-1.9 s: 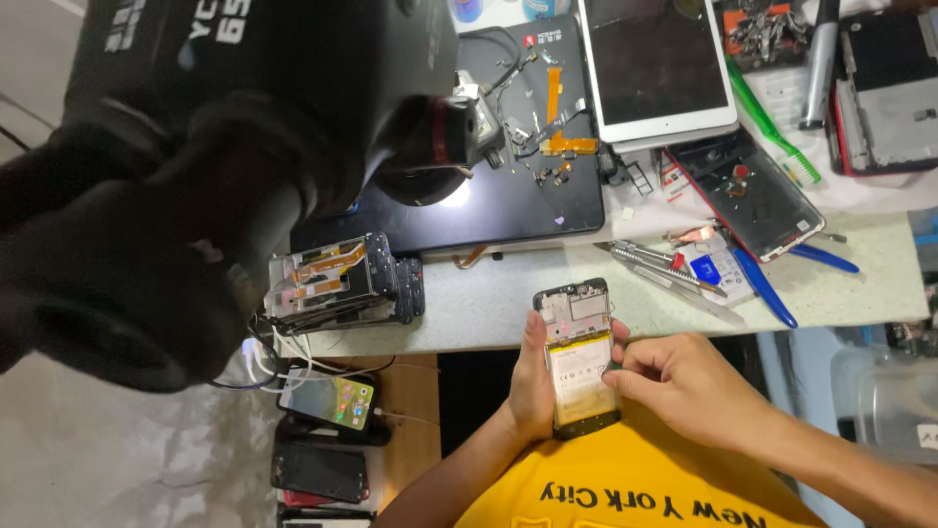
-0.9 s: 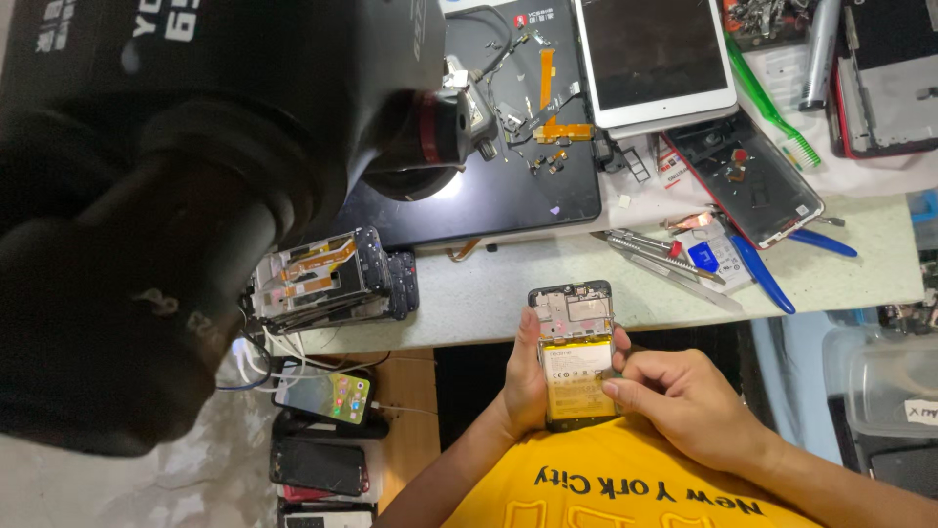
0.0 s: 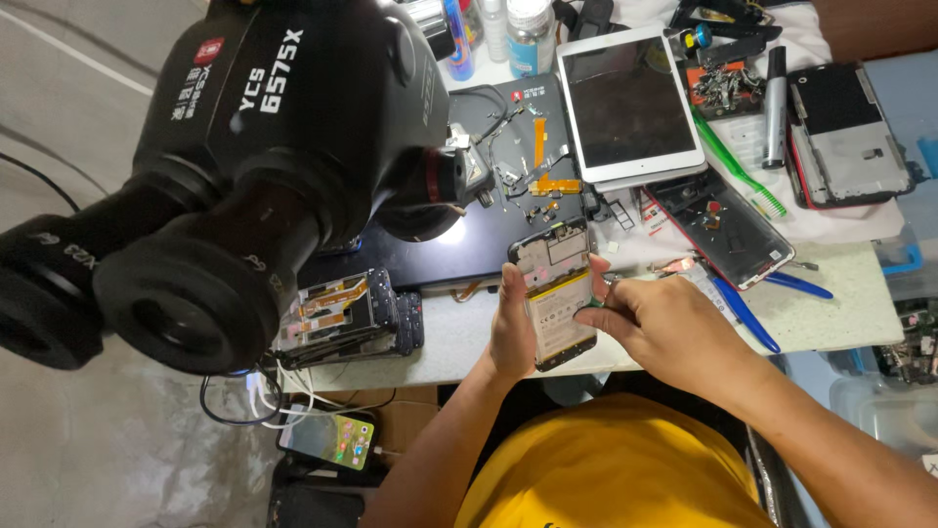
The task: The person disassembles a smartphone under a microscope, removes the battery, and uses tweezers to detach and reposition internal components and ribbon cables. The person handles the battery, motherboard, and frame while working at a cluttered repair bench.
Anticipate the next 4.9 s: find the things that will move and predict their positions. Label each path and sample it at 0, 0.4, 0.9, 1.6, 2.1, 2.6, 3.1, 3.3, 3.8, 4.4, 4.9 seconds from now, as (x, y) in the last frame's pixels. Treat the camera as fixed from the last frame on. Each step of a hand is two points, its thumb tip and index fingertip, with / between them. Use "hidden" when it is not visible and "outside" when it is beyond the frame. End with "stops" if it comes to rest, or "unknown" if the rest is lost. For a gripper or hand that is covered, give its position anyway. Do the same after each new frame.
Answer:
opened smartphone frame: (557, 296) (556, 290) (562, 297) (561, 424) (550, 296) (550, 370) (561, 420) (562, 422) (565, 424) (552, 336) (541, 277)
white battery with yellow edges: (561, 314) (560, 307) (565, 316) (565, 449) (555, 315) (554, 392) (565, 444) (567, 446) (570, 448) (557, 352) (548, 292)
left hand: (500, 268)/(597, 264) (496, 261)/(596, 257) (509, 277)/(597, 270) (502, 387)/(591, 399) (498, 272)/(582, 268) (502, 333)/(580, 343) (509, 380)/(591, 394) (507, 384)/(594, 397) (511, 381)/(596, 396) (502, 308)/(579, 303) (481, 247)/(568, 243)
right hand: (581, 320)/(613, 321) (579, 313)/(614, 316) (590, 324)/(620, 328) (599, 458)/(618, 465) (570, 320)/(598, 316) (580, 393)/(598, 404) (592, 449)/(617, 462) (596, 452)/(623, 464) (603, 460)/(632, 473) (608, 367)/(609, 349) (560, 319)/(604, 289)

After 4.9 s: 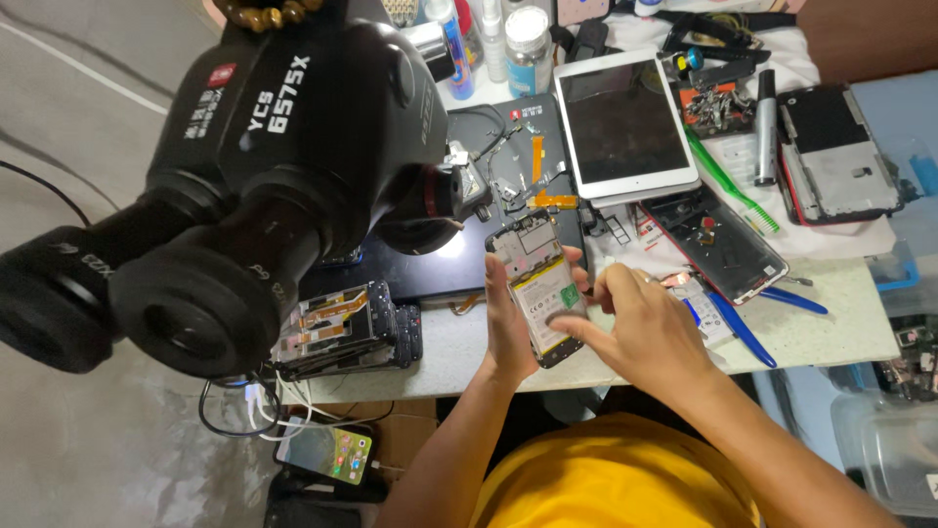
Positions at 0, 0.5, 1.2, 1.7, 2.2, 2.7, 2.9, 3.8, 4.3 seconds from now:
opened smartphone frame: (541, 289) (544, 290) (551, 288) (555, 290) (561, 289) (571, 324) (570, 354) (570, 433) (577, 440)
white battery with yellow edges: (548, 304) (551, 305) (558, 302) (562, 304) (567, 306) (575, 341) (574, 374) (577, 455) (583, 461)
left hand: (482, 259)/(568, 255) (483, 257)/(571, 253) (477, 249)/(579, 243) (483, 255)/(584, 246) (501, 266)/(589, 254) (529, 315)/(597, 290) (529, 346)/(597, 329) (510, 388)/(599, 409) (515, 387)/(606, 421)
right hand: (560, 331)/(603, 300) (577, 294)/(590, 286) (598, 306)/(606, 306) (613, 310)/(607, 309) (583, 324)/(620, 309) (592, 341)/(590, 331) (594, 373)/(595, 365) (601, 459)/(623, 461) (611, 478)/(630, 479)

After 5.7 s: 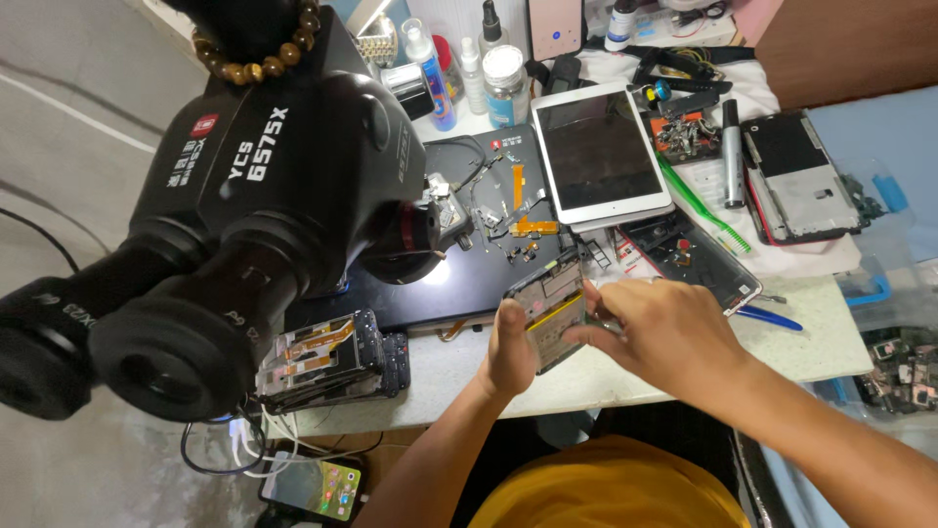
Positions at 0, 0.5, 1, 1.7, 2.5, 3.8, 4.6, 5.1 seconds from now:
opened smartphone frame: (553, 311) (549, 293) (565, 317) (564, 351) (558, 441) (562, 481) (542, 371) (532, 352)
white battery with yellow edges: (558, 329) (555, 311) (569, 334) (569, 368) (565, 465) (567, 502) (574, 371) (578, 339)
left hand: (504, 307)/(583, 289) (494, 276)/(575, 271) (502, 268)/(591, 283) (514, 335)/(592, 326) (495, 386)/(585, 415) (499, 429)/(600, 470) (487, 319)/(567, 318) (495, 303)/(540, 298)
right hand: (577, 338)/(601, 308) (574, 310)/(587, 304) (591, 336)/(611, 346) (592, 372)/(605, 371) (584, 468)/(616, 483) (609, 513)/(623, 522) (599, 373)/(623, 382) (603, 334)/(604, 310)

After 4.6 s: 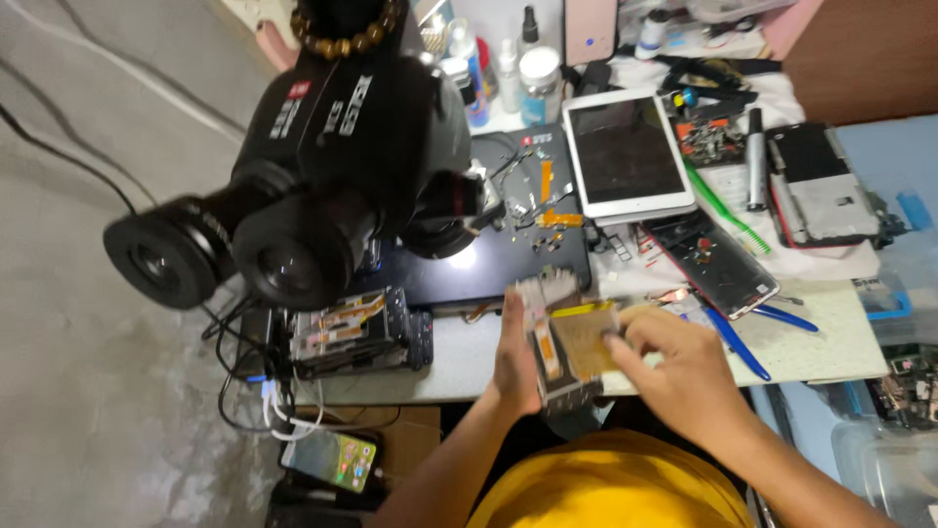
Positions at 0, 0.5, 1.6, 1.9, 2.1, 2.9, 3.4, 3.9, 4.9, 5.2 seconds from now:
opened smartphone frame: (557, 343) (548, 326) (476, 271) (466, 271) stops
white battery with yellow edges: (589, 340) (592, 318) (598, 301) (594, 304) (585, 308) (575, 304) (567, 303) (550, 292) (582, 318) (587, 331)
left hand: (507, 292)/(583, 296) (515, 278)/(558, 277) (473, 265)/(453, 270) (497, 284)/(484, 272) (575, 336)/(576, 331) (563, 321)/(566, 329) (560, 321)/(567, 329) (557, 319)/(567, 321) (566, 325)/(567, 331) (551, 313)/(561, 302)
right hand: (613, 343)/(635, 352) (617, 313)/(619, 292) (611, 316)/(616, 286) (607, 319)/(608, 293) (598, 323)/(600, 297) (578, 328)/(582, 349) (580, 331)/(585, 341) (578, 346)/(610, 298) (592, 330)/(573, 329) (604, 335)/(599, 325)

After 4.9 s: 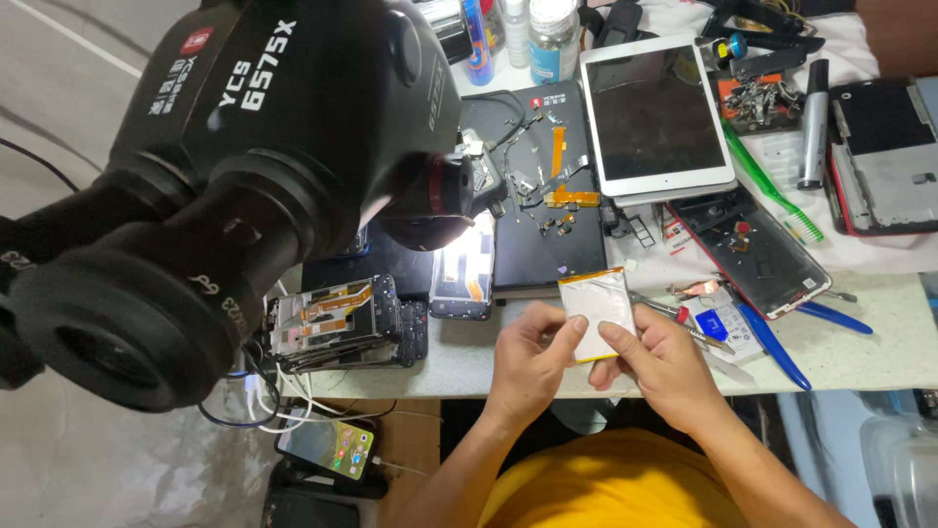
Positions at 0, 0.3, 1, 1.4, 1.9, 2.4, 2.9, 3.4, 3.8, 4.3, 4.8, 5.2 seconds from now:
white battery with yellow edges: (598, 314) (603, 328) (613, 328) (609, 328) (609, 332) (610, 340) (603, 349) (606, 345) (608, 341) (605, 333) (626, 323) (626, 326)
left hand: (579, 322)/(580, 328) (563, 310)/(574, 296) (585, 307)/(568, 324) (575, 319)/(580, 315) (576, 323)/(582, 314) (571, 320)/(586, 326) (579, 316)/(579, 338) (578, 312)/(581, 324) (579, 336)/(587, 320) (570, 335)/(582, 304) (598, 323)/(607, 306) (605, 319)/(609, 320)
right hand: (608, 328)/(587, 325) (622, 333)/(616, 320) (624, 323)/(621, 312) (625, 322)/(622, 313) (624, 327)/(620, 318) (626, 325)/(622, 319) (613, 325)/(617, 329) (623, 324)/(618, 325) (621, 329)/(620, 320) (611, 331)/(606, 310) (626, 328)/(627, 307) (626, 334)/(624, 310)

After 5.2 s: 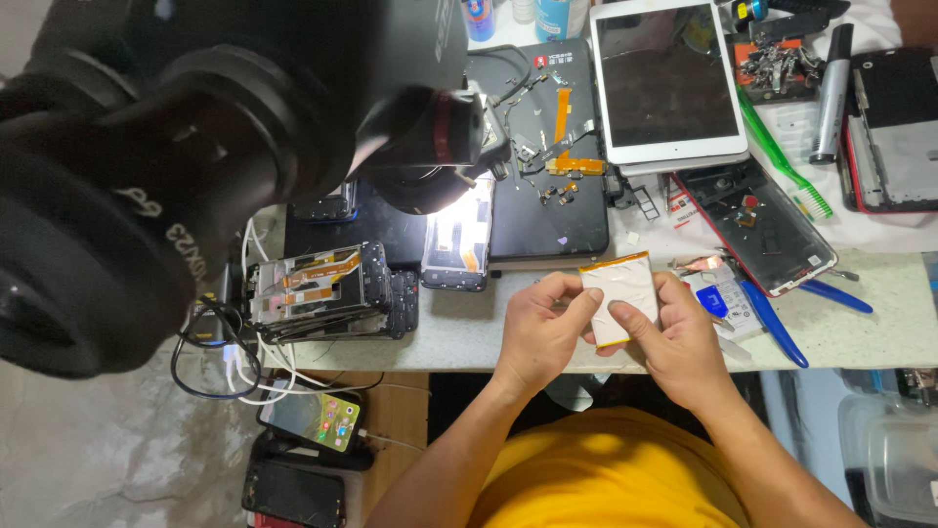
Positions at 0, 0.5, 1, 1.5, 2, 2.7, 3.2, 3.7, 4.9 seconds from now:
white battery with yellow edges: (620, 301) (610, 309) (615, 312) (608, 315) (594, 319) (593, 324) (596, 328) (588, 335) (598, 294)
left hand: (599, 293)/(602, 294) (592, 279)/(604, 276) (601, 286)/(610, 284) (603, 295)/(600, 291) (592, 299)/(578, 294) (578, 294)/(575, 298) (574, 294)/(574, 304) (571, 301)/(564, 311) (575, 299)/(575, 286)
right hand: (620, 309)/(618, 286) (608, 318)/(597, 304) (614, 319)/(602, 301) (608, 323)/(596, 307) (600, 324)/(593, 307) (602, 324)/(591, 311) (603, 326)/(594, 309) (596, 334)/(585, 317) (621, 313)/(621, 271)

